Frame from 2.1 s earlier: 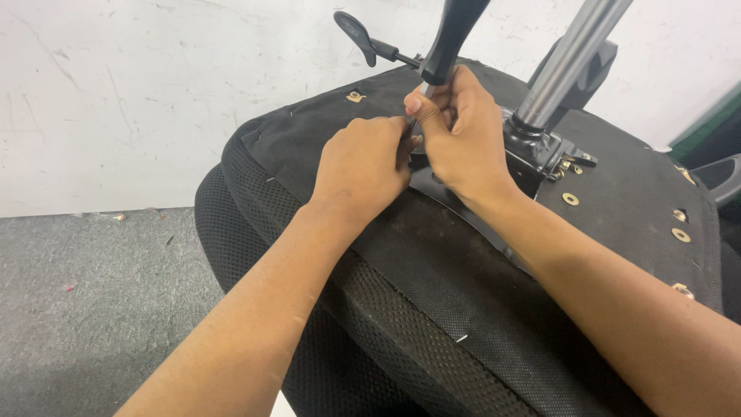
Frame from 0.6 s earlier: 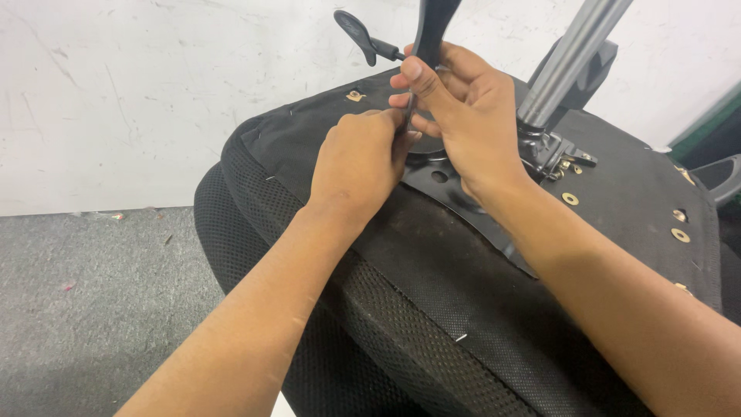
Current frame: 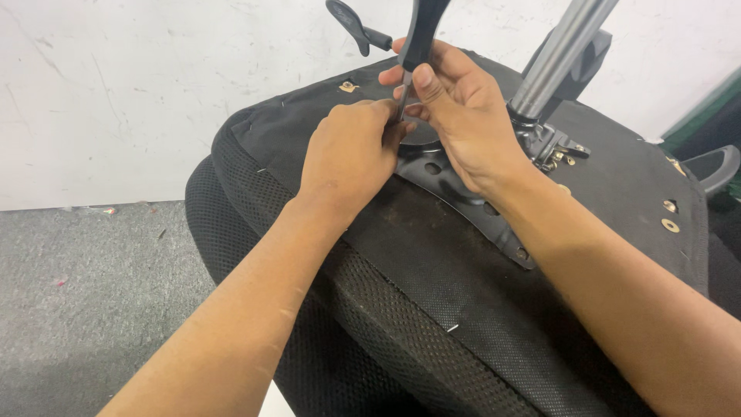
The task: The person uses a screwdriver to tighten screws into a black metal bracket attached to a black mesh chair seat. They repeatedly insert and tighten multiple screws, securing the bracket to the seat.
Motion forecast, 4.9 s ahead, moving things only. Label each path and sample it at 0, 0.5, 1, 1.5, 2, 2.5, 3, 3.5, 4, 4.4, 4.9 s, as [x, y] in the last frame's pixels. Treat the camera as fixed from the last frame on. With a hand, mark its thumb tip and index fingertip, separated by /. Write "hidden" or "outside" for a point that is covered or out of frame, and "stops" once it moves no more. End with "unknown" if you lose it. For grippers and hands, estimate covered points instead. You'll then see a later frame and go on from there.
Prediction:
black-handled screwdriver: [418, 44] [425, 52] [410, 44] [418, 45] [423, 37] [427, 37] [431, 40] [429, 38] [433, 36] [447, 42] [478, 48]
left hand: [409, 122]/[396, 124] [395, 132]/[397, 129] [390, 136]/[396, 134] [408, 130]/[387, 130] [405, 125]/[396, 120] [405, 131]/[393, 135] [401, 130]/[393, 136] [412, 122]/[394, 142] [406, 129]/[393, 142] [404, 136]/[397, 139] [413, 141]/[399, 136]
right hand: [421, 72]/[396, 49] [414, 89]/[392, 85] [389, 94]/[389, 83] [393, 94]/[394, 82] [420, 60]/[403, 25] [413, 54]/[395, 51] [405, 56]/[406, 53] [434, 52]/[388, 30] [413, 46]/[401, 43] [420, 50]/[413, 52] [456, 49]/[451, 50]

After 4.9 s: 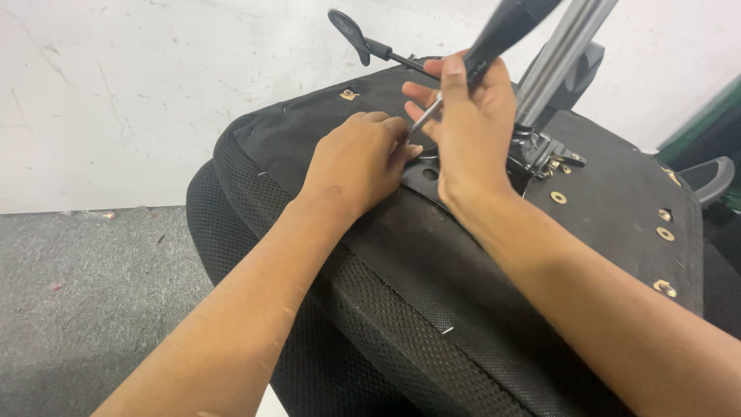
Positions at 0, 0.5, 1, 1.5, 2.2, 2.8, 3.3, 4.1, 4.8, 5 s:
black-handled screwdriver: [477, 60] [684, 106] [595, 172] [578, 181] [572, 183] [573, 184] [572, 186] [575, 187] [563, 197] [563, 194]
brass screw: [537, 221] [537, 221] [537, 221] [537, 221] [529, 225] [529, 218] [526, 220] [526, 219] [521, 230] [520, 229]
left hand: [414, 148]/[401, 143] [411, 162]/[396, 149] [510, 224]/[466, 183] [512, 234]/[467, 164] [496, 229]/[464, 166] [484, 223]/[465, 172] [491, 224]/[469, 184] [504, 248]/[488, 199] [528, 238]/[501, 222] [520, 238]/[502, 221]
right hand: [455, 61]/[451, 62] [658, 89]/[661, 100] [566, 155]/[559, 170] [533, 179]/[536, 182] [535, 222]/[548, 206] [530, 207]/[543, 205] [531, 206]/[542, 203] [529, 210]/[544, 206] [525, 219]/[535, 208] [524, 217]/[533, 210]

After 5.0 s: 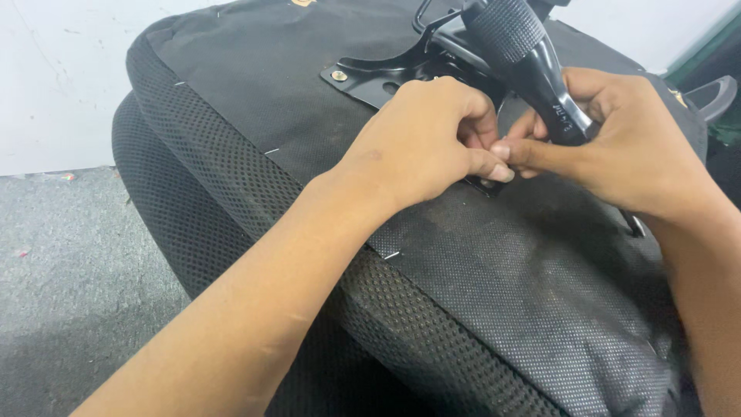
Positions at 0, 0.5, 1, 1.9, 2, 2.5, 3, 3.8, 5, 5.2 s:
black-handled screwdriver: [560, 114] [629, 41] [639, 43] [625, 51] [623, 53] [634, 53] [669, 50] outside outside outside
brass screw: [502, 153] [499, 150] [506, 164] [499, 170] [499, 169] [529, 156] [530, 147] stops
left hand: [504, 171]/[483, 152] [499, 157]/[513, 143] [497, 169]/[510, 153] [493, 166]/[488, 160] [497, 167]/[492, 160] [557, 142]/[546, 123] [427, 86]/[412, 65] [366, 86]/[346, 41] [364, 16]/[356, 11] [362, 10]/[356, 7]
right hand: [510, 146]/[521, 138] [668, 22]/[608, 77] [687, 26]/[622, 77] [673, 34]/[605, 83] [671, 32]/[605, 83] [677, 34]/[617, 80] [710, 44]/[643, 77] outside outside outside

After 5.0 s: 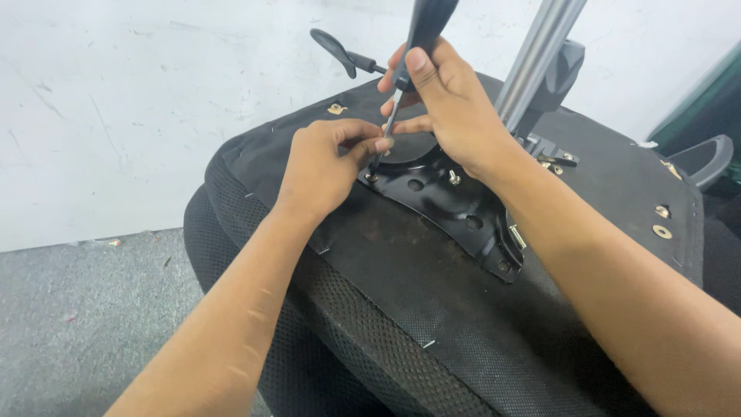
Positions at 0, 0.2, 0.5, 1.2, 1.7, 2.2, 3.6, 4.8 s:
black-handled screwdriver: [413, 56] [400, 47] [405, 54] [409, 49] [403, 52] [405, 50] [411, 43] [418, 61]
left hand: [387, 142]/[381, 135] [386, 140]/[381, 134] [385, 142]/[380, 135] [392, 150]/[380, 147] [393, 148]/[376, 153] [402, 152]/[373, 160] [391, 150]/[384, 153] [404, 165]/[367, 167]
right hand: [416, 51]/[394, 67] [402, 39]/[381, 65] [387, 63]/[380, 61] [407, 54]/[380, 52] [388, 71]/[387, 57] [387, 67]/[385, 55] [395, 54]/[390, 47] [372, 71]/[380, 69]

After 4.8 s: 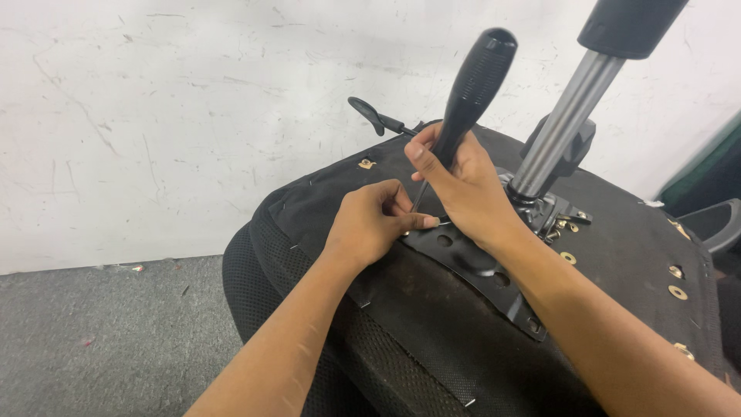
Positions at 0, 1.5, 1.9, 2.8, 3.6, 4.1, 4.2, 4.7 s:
black-handled screwdriver: [449, 141] [445, 135] [439, 136] [432, 127] [462, 135] [470, 146] [468, 151] [491, 136]
left hand: [433, 224]/[400, 224] [429, 215]/[404, 216] [429, 214]/[417, 205] [414, 204]/[405, 209] [420, 211]/[415, 209] [423, 218]/[405, 219] [423, 218]/[406, 218] [425, 237]/[410, 227]
right hand: [410, 149]/[415, 144] [412, 179]/[426, 151] [413, 178]/[426, 137] [410, 179]/[425, 135] [424, 166]/[421, 146] [418, 173]/[426, 160] [421, 170]/[430, 162] [458, 147]/[463, 152]

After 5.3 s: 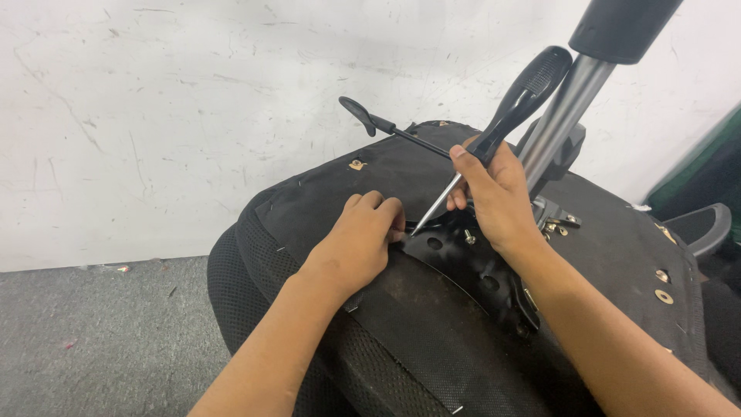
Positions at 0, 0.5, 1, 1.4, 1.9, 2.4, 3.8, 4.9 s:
left hand: [389, 233]/[398, 226] [410, 227]/[391, 219] [411, 239]/[383, 230] [403, 228]/[390, 219] [426, 233]/[381, 245] [396, 239]/[393, 229] [402, 231]/[391, 221] [411, 224]/[385, 233]

